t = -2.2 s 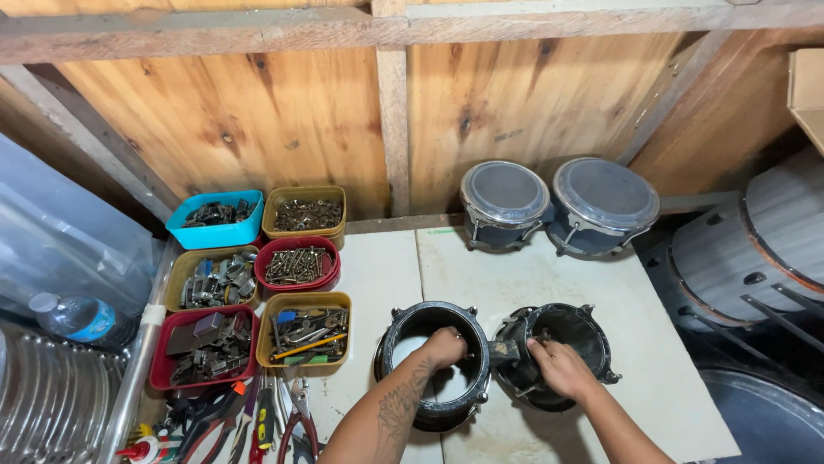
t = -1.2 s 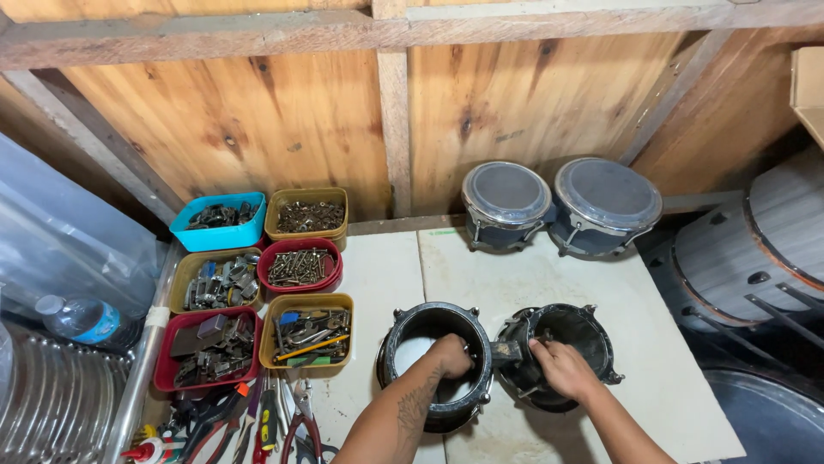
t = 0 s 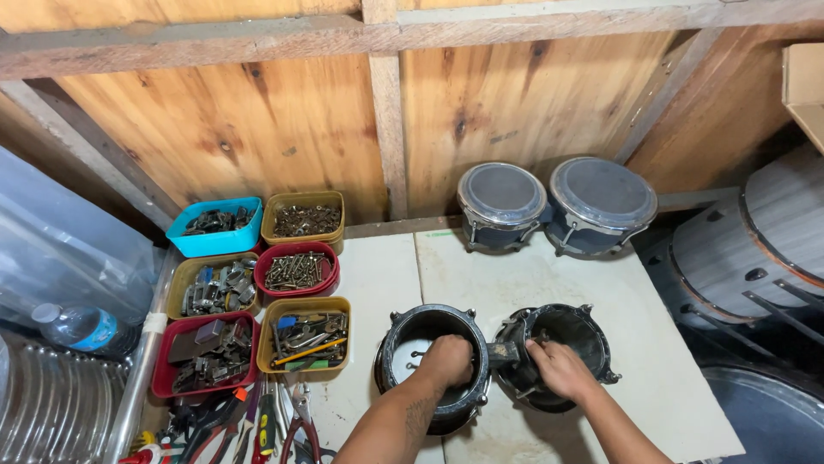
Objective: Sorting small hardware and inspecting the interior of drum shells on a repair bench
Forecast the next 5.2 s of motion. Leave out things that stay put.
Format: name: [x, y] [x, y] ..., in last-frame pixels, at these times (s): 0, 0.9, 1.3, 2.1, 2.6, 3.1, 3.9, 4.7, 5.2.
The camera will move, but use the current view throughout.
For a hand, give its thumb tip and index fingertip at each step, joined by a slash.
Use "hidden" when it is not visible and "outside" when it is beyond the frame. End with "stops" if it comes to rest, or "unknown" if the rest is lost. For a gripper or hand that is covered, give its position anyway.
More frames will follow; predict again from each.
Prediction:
left hand: [460, 367]/[463, 367] [455, 353]/[453, 358] [464, 353]/[470, 365] [464, 346]/[466, 361] [463, 362]/[467, 359] [467, 351]/[469, 357] [467, 370]/[460, 365] stops
right hand: [527, 340]/[550, 368] [527, 340]/[550, 366] [527, 340]/[547, 367] [527, 340]/[548, 371] [527, 339]/[547, 368] [527, 339]/[545, 370] [526, 340]/[540, 367] [526, 340]/[543, 366] [522, 339]/[532, 362]

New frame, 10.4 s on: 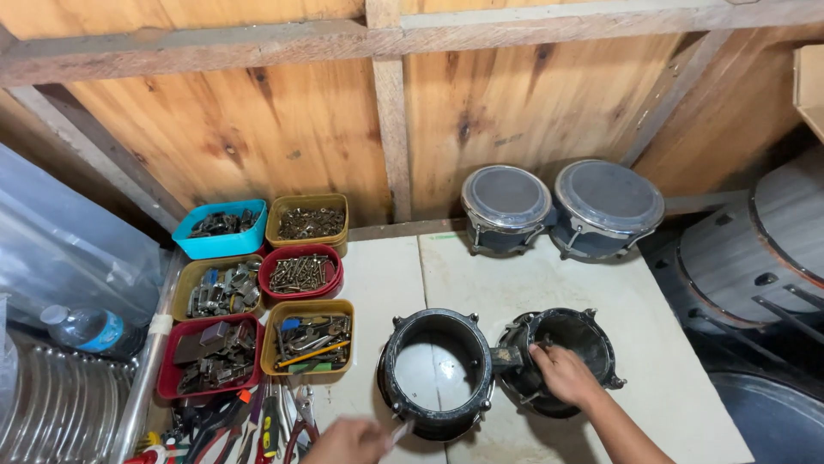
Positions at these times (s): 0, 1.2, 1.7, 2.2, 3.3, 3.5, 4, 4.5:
small metal wrench: [400, 432] [442, 328] [453, 328] [468, 399] [477, 358] [476, 356] [452, 332] [456, 329]
left hand: [392, 441]/[392, 443] [450, 331]/[454, 332] [465, 320]/[464, 339] [479, 401]/[478, 387] [475, 372]/[466, 370] [469, 370]/[467, 368] [471, 324]/[454, 358] [468, 325]/[462, 353]

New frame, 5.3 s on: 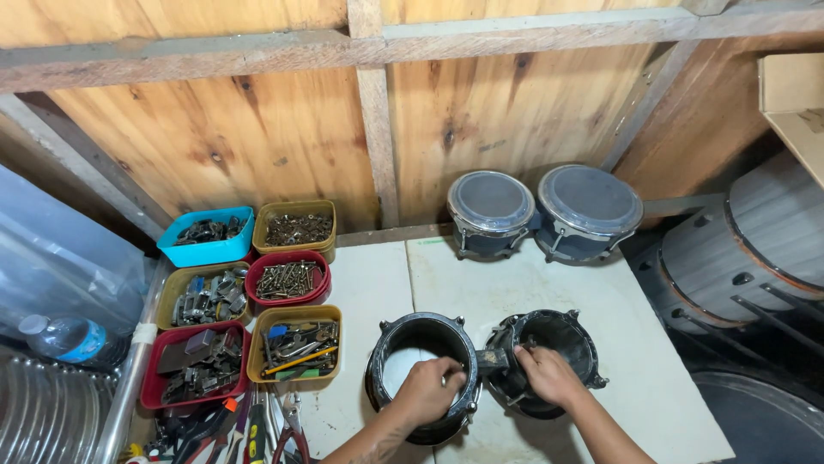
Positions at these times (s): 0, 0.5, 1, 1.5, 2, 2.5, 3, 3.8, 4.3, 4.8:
small metal wrench: [445, 379] [445, 375] [449, 383] [437, 331] [426, 324] [442, 332] [445, 365] [446, 340] [444, 332] [462, 396]
left hand: [464, 375]/[462, 369] [449, 388]/[455, 373] [463, 396]/[466, 378] [451, 340]/[451, 354] [441, 330]/[446, 339] [452, 331]/[451, 345] [457, 367]/[459, 360] [453, 346]/[458, 353] [452, 335]/[457, 346] [463, 400]/[466, 385]

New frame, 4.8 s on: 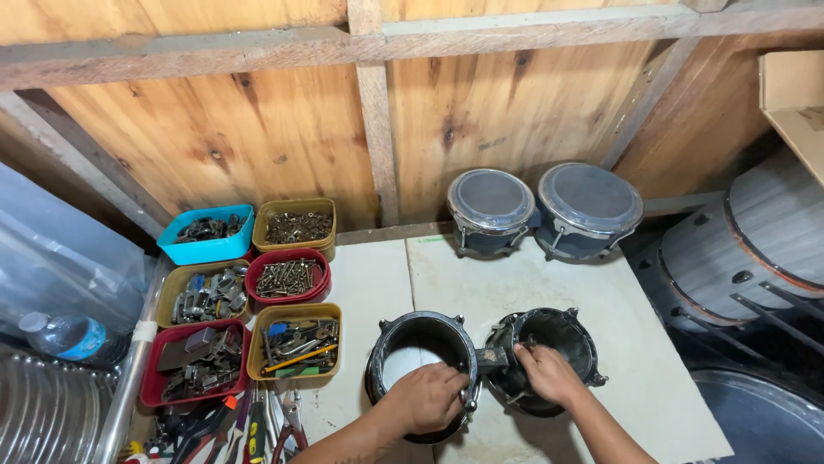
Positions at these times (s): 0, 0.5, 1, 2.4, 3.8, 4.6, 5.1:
small metal wrench: [461, 393] [440, 329] [455, 341] [438, 320] [465, 396] [461, 396] [453, 387]
left hand: [463, 397]/[465, 383] [449, 330]/[451, 347] [458, 344]/[450, 363] [449, 320]/[447, 340] [464, 395]/[461, 394] [461, 401]/[464, 382] [449, 394]/[457, 376]
right hand: [516, 345]/[536, 372] [516, 345]/[538, 371] [516, 345]/[540, 372] [515, 345]/[540, 373] [512, 352]/[534, 382] [507, 359]/[515, 375] [494, 364]/[513, 393]

